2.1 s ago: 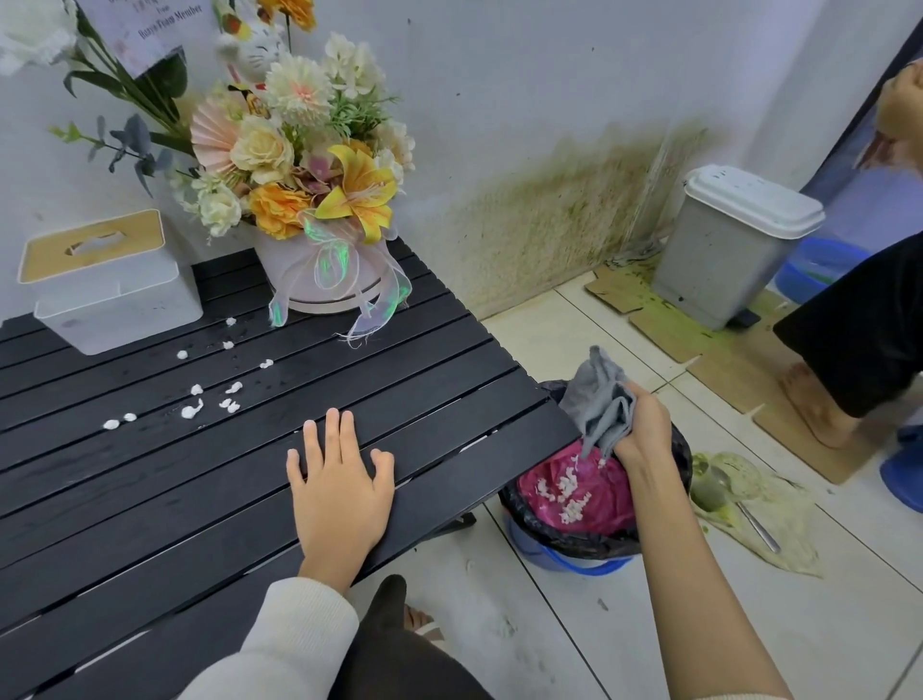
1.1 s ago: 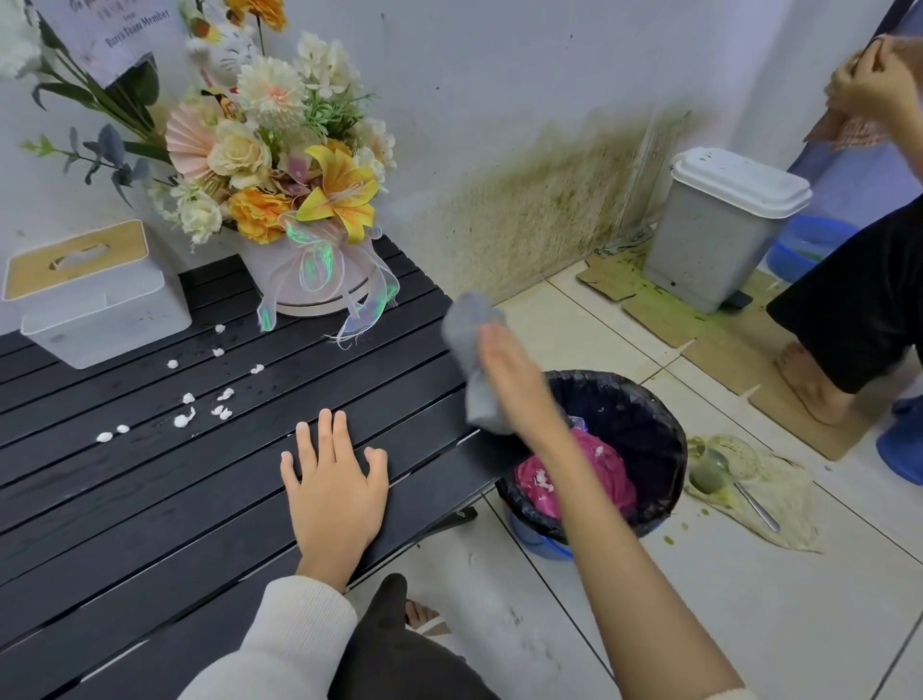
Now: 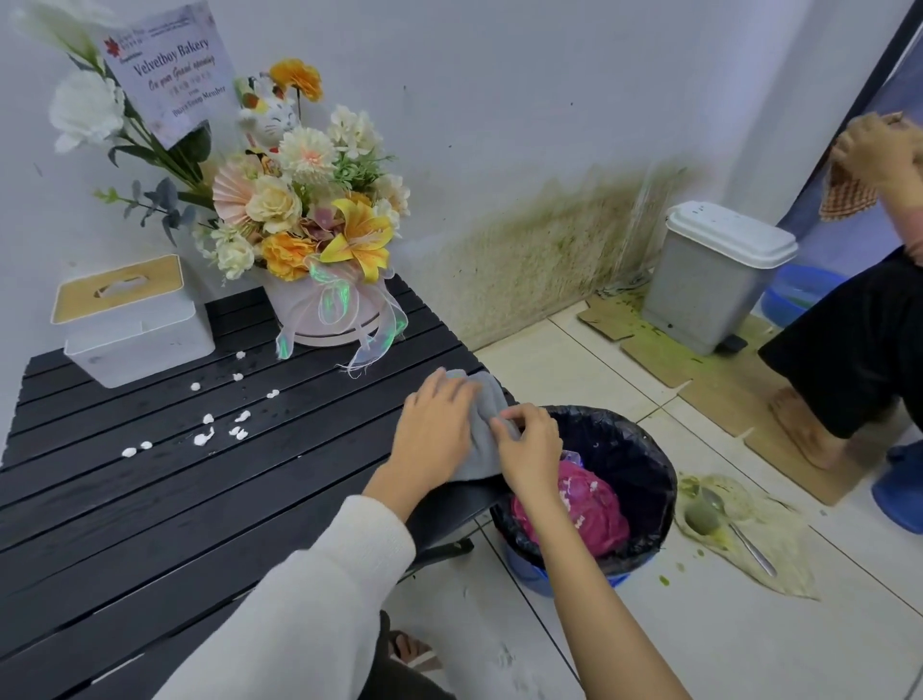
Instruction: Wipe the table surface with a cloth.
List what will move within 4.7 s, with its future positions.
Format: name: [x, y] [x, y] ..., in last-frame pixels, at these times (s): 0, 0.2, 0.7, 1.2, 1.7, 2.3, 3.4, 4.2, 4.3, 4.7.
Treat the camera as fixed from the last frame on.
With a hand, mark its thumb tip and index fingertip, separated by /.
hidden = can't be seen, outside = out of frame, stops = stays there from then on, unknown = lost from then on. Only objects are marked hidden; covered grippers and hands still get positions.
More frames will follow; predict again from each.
gray cleaning cloth: [479, 426] [478, 433] [479, 432] [471, 432] [452, 418] [415, 300] [394, 417] [505, 410] [527, 407] [268, 492]
left hand: [462, 407]/[476, 372] [476, 392]/[510, 372] [490, 378]/[500, 362] [459, 397]/[459, 386] [411, 362]/[443, 369] [352, 279]/[371, 258] [335, 427]/[318, 398] [302, 469]/[303, 432] [302, 462]/[302, 430] [179, 540]/[173, 494]
right hand: [495, 419]/[500, 418] [501, 412]/[507, 412] [506, 425]/[518, 414] [498, 436]/[504, 418] [475, 408]/[470, 422] [484, 283]/[476, 268] [391, 436]/[405, 423] [478, 405]/[495, 378] [509, 389]/[527, 377] [244, 493]/[257, 450]

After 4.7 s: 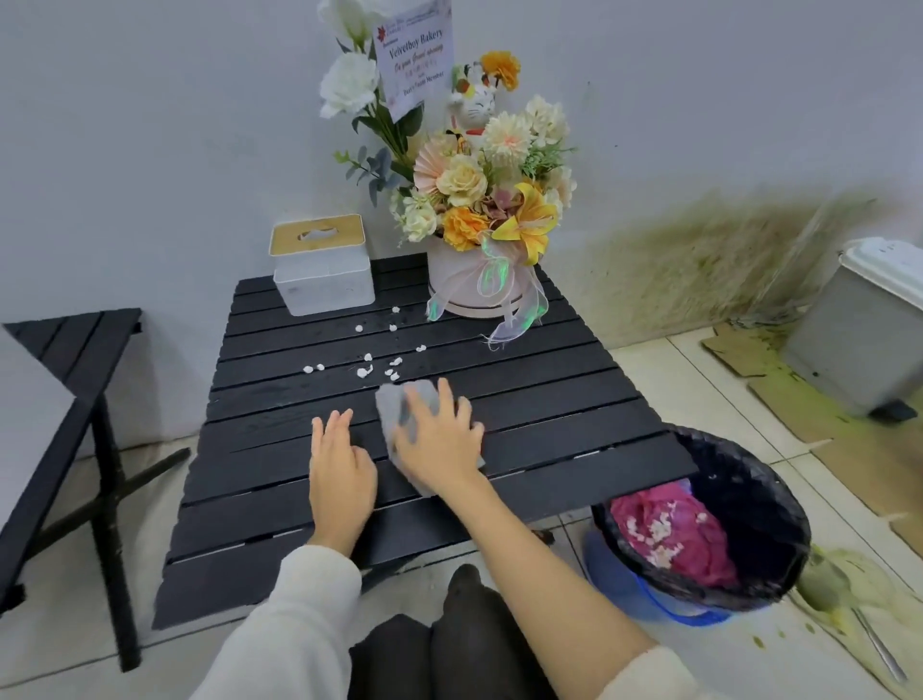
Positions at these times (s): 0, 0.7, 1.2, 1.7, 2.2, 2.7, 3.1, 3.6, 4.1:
gray cleaning cloth: [418, 429] [456, 406] [243, 402] [393, 387] [255, 411] [404, 386] [259, 396] [398, 359] [265, 359]
bunch of small white scraps: [375, 361] [375, 361] [375, 361] [399, 355] [399, 363] [405, 363] [410, 360] [397, 353] [411, 359]
left hand: [348, 447]/[346, 410] [244, 459]/[225, 450] [237, 464]/[217, 454] [218, 456]/[196, 435] [219, 455]/[193, 439] [225, 455]/[196, 438] [224, 454]/[205, 444] [229, 447]/[213, 433] [246, 436]/[228, 426]
right hand: [403, 424]/[414, 391] [448, 419]/[447, 395] [204, 417]/[205, 391] [384, 390]/[394, 371] [220, 426]/[220, 398] [401, 383]/[398, 365] [237, 416]/[234, 400] [396, 349]/[395, 335] [242, 365]/[232, 351]

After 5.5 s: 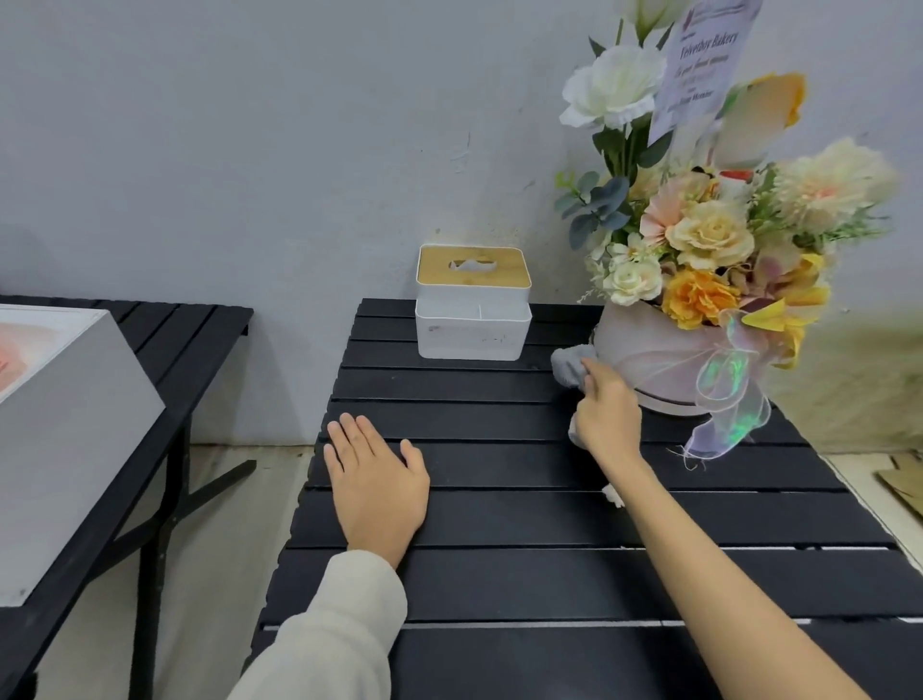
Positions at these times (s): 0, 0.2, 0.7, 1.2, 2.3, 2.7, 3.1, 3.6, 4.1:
gray cleaning cloth: [580, 384] [555, 336] [556, 394] [556, 356] [584, 406] [654, 445] [537, 433] [604, 469] [757, 555]
bunch of small white scraps: [613, 494] [613, 494] [613, 494] [613, 494] [613, 494] [647, 537] [677, 523] [728, 518] hidden
left hand: [404, 443]/[356, 424] [414, 442]/[379, 428] [459, 443]/[452, 398] [460, 441]/[452, 396] [458, 439]/[449, 401] [457, 439]/[450, 399] [458, 440]/[450, 409] [468, 470]/[474, 458] [568, 545]/[529, 509]
right hand: [601, 396]/[585, 378] [568, 346]/[554, 327] [555, 394]/[529, 369] [553, 349]/[553, 332] [564, 419]/[583, 372] [649, 416]/[658, 390] [524, 447]/[525, 390] [614, 459]/[598, 436] [754, 616]/[731, 548]

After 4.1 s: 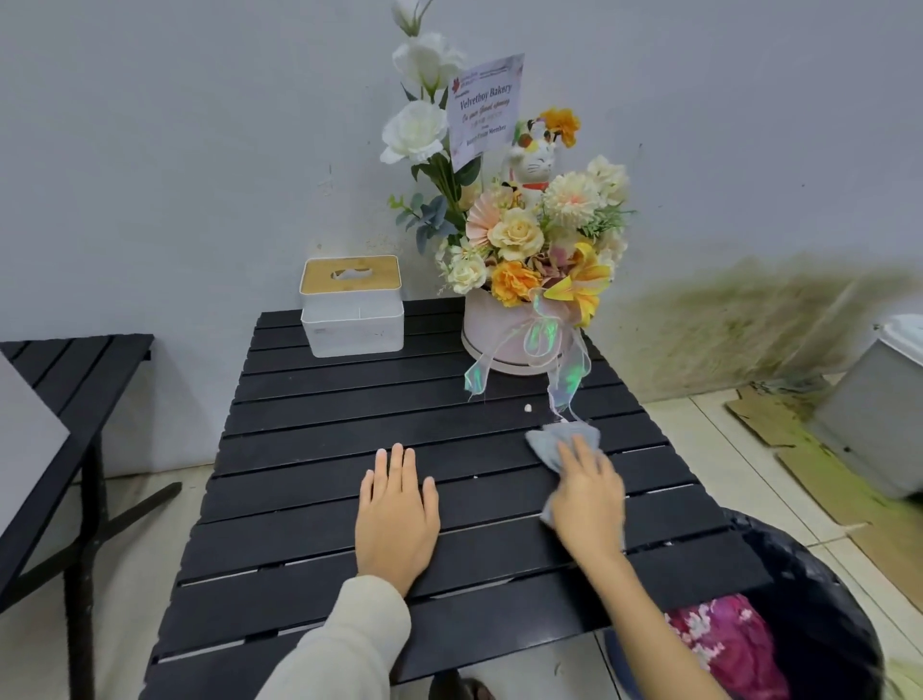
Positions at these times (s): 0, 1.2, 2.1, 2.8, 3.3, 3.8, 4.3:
gray cleaning cloth: [570, 465] [544, 474] [545, 489] [551, 478] [555, 490] stops
right hand: [565, 506]/[557, 465] [523, 450]/[513, 445] [491, 492]/[484, 485] [520, 476]/[511, 475] [506, 456]/[494, 454] [492, 459]/[495, 459] [479, 470]/[473, 469]

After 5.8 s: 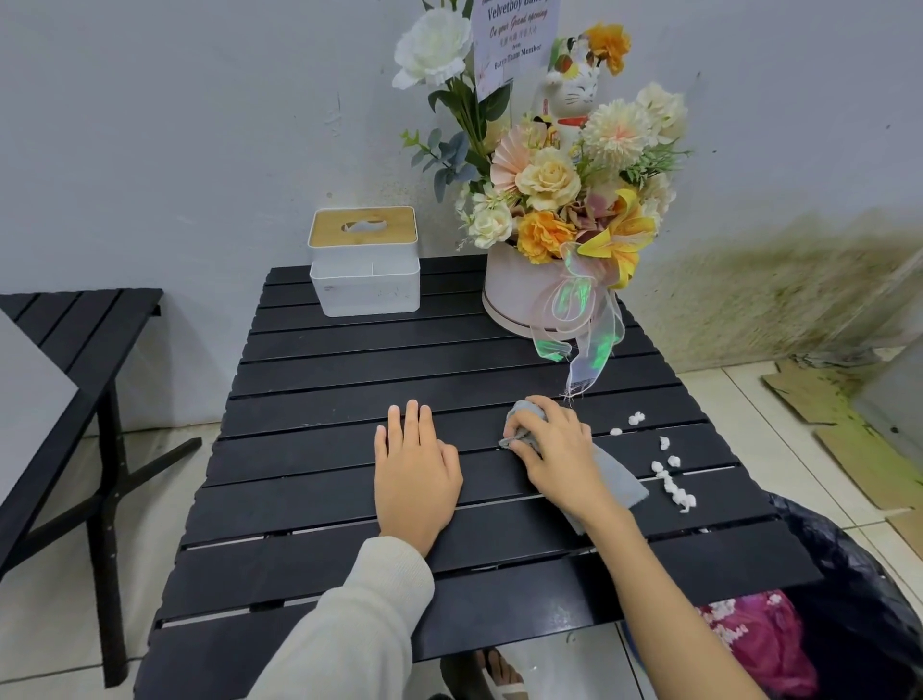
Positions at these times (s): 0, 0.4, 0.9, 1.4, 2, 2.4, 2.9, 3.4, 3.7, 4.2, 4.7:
gray cleaning cloth: [573, 466] [574, 466] [562, 459] [572, 464] [587, 461] [486, 420] [651, 430] [609, 440] [732, 488] [715, 456] [813, 526]
bunch of small white scraps: [663, 466] [663, 466] [663, 466] [663, 466] [663, 466] [663, 466] [719, 513] [697, 495] [784, 589] [758, 625] [758, 625]
left hand: [437, 441]/[421, 422] [437, 440]/[421, 422] [437, 441]/[421, 425] [438, 441]/[422, 424] [439, 440]/[422, 421] [436, 440]/[418, 409] [458, 443]/[433, 429] [561, 468]/[545, 447] [583, 471]/[568, 431] [588, 461]/[563, 441] [605, 465]/[573, 431]
right hand: [512, 439]/[505, 432] [518, 440]/[513, 441] [489, 442]/[474, 435] [525, 442]/[512, 437] [556, 463]/[537, 434] [461, 434]/[448, 402] [656, 446]/[635, 381] [586, 459]/[577, 410] [717, 497]/[713, 430] [701, 453]/[695, 411] [822, 537]/[821, 492]

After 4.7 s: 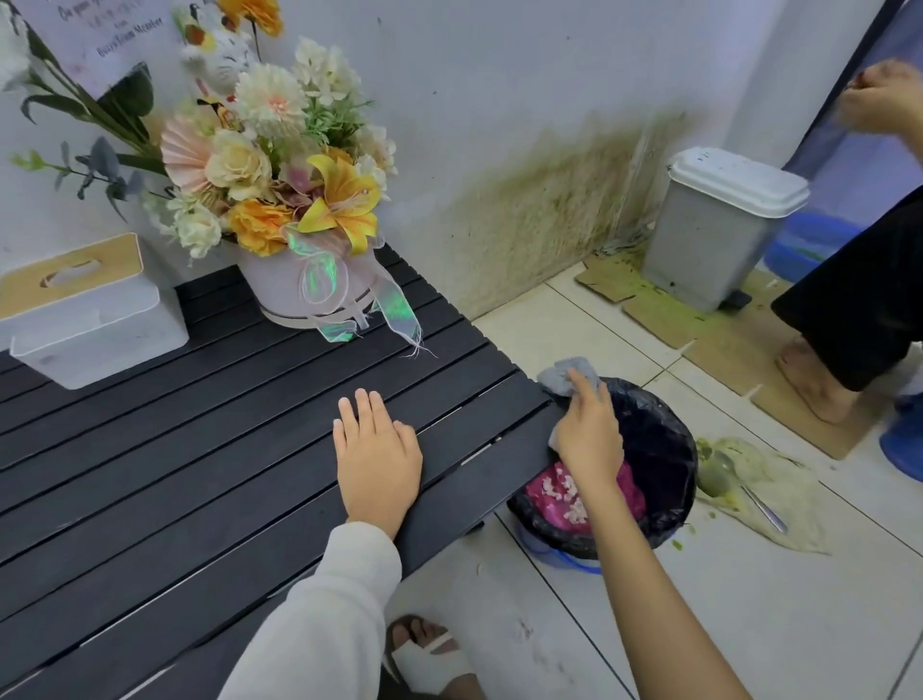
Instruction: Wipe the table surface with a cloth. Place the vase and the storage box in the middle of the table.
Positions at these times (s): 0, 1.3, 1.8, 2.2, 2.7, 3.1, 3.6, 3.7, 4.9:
gray cleaning cloth: [574, 397] [464, 372] [563, 395] [291, 429] [503, 386] [612, 368] [617, 396] [624, 400] [495, 421]
left hand: [395, 423]/[371, 402] [403, 421]/[391, 402] [380, 415]/[385, 387] [225, 460]/[227, 427] [327, 444]/[317, 411] [570, 386]/[553, 362] [625, 376]/[613, 381] [624, 373]/[618, 381] [417, 385]/[388, 354]
right hand: [580, 403]/[574, 367] [430, 362]/[434, 333] [566, 369]/[577, 348] [254, 458]/[251, 425] [489, 386]/[496, 357] [633, 352]/[601, 353] [643, 378]/[650, 372] [663, 378]/[619, 397] [431, 371]/[424, 337]

